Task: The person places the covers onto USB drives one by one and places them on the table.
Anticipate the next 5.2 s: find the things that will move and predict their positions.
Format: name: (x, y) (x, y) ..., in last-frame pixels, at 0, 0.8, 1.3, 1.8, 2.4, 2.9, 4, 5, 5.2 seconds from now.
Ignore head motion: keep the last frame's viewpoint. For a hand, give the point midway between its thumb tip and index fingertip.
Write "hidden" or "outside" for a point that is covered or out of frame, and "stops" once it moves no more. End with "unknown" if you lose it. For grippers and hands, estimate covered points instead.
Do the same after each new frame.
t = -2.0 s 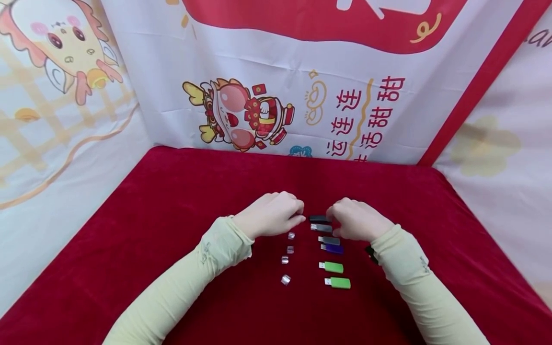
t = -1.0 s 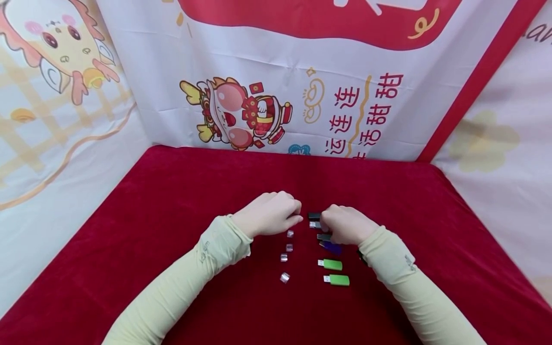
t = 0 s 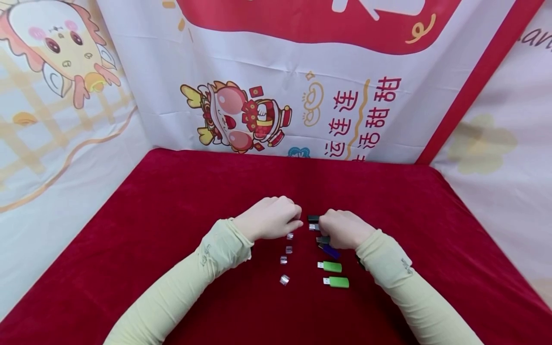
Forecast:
gray USB drive: (324, 241) (325, 229) (325, 223) stops
clear USB cap: (290, 236) (290, 236) (290, 236) (290, 236) hidden hidden hidden (307, 219) (307, 219)
left hand: (294, 226) (294, 227) (293, 228) (288, 229) (285, 239) (287, 239) (292, 228) (303, 222) (303, 223)
right hand: (325, 240) (323, 234) (322, 229) (323, 226) (321, 228) stops

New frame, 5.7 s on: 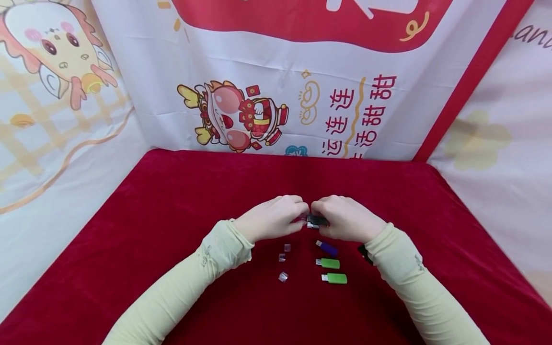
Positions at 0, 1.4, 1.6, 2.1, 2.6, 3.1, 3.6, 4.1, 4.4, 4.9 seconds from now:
gray USB drive: (317, 219) (317, 207) stops
clear USB cap: (304, 218) (306, 205) stops
left hand: (300, 222) (300, 208) stops
right hand: (314, 226) (313, 211) stops

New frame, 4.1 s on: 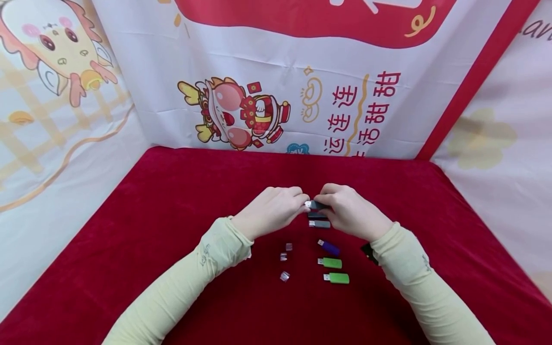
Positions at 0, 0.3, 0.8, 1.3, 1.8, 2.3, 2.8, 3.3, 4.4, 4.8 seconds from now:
gray USB drive: (317, 205) (317, 206) (317, 207) (318, 210) (318, 210) (323, 225) (320, 228) stops
clear USB cap: (308, 204) (308, 205) (308, 206) (308, 209) (308, 210) (316, 225) (312, 228) stops
left hand: (302, 208) (301, 209) (301, 211) (301, 213) (301, 215) (290, 220) (289, 222) stops
right hand: (312, 209) (312, 210) (312, 212) (313, 216) (314, 216) (323, 229) (318, 233) (316, 234) (319, 233) (321, 226)

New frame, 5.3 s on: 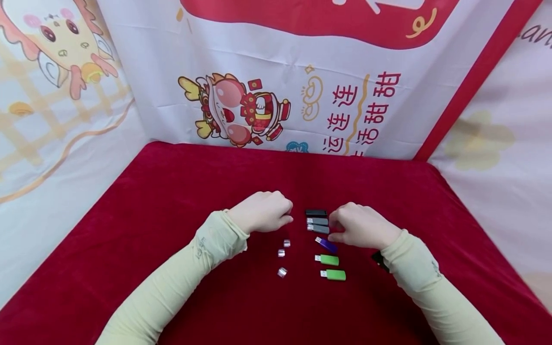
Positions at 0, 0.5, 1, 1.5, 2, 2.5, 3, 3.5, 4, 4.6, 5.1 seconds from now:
blue USB drive: (326, 244) (326, 244) (326, 244) (324, 242) (325, 242) (327, 243) (328, 237) (326, 225) (328, 221) (330, 219) (330, 217)
left hand: (284, 220) (279, 222) (278, 223) (279, 225) (279, 225) (279, 225) (278, 225) (278, 227) (280, 234) (280, 234) (282, 240)
right hand: (326, 236) (328, 238) (326, 241) (323, 245) (323, 246) (328, 248) (325, 241) (320, 230) (321, 226) stops

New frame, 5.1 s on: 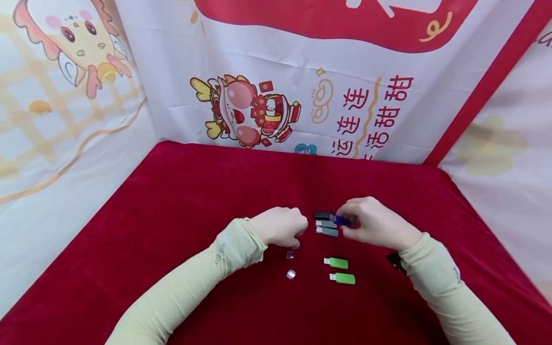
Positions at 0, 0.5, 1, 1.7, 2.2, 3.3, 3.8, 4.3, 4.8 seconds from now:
left hand: (291, 242) (293, 244) (291, 245) (293, 242) (295, 236) (315, 214) (319, 216) stops

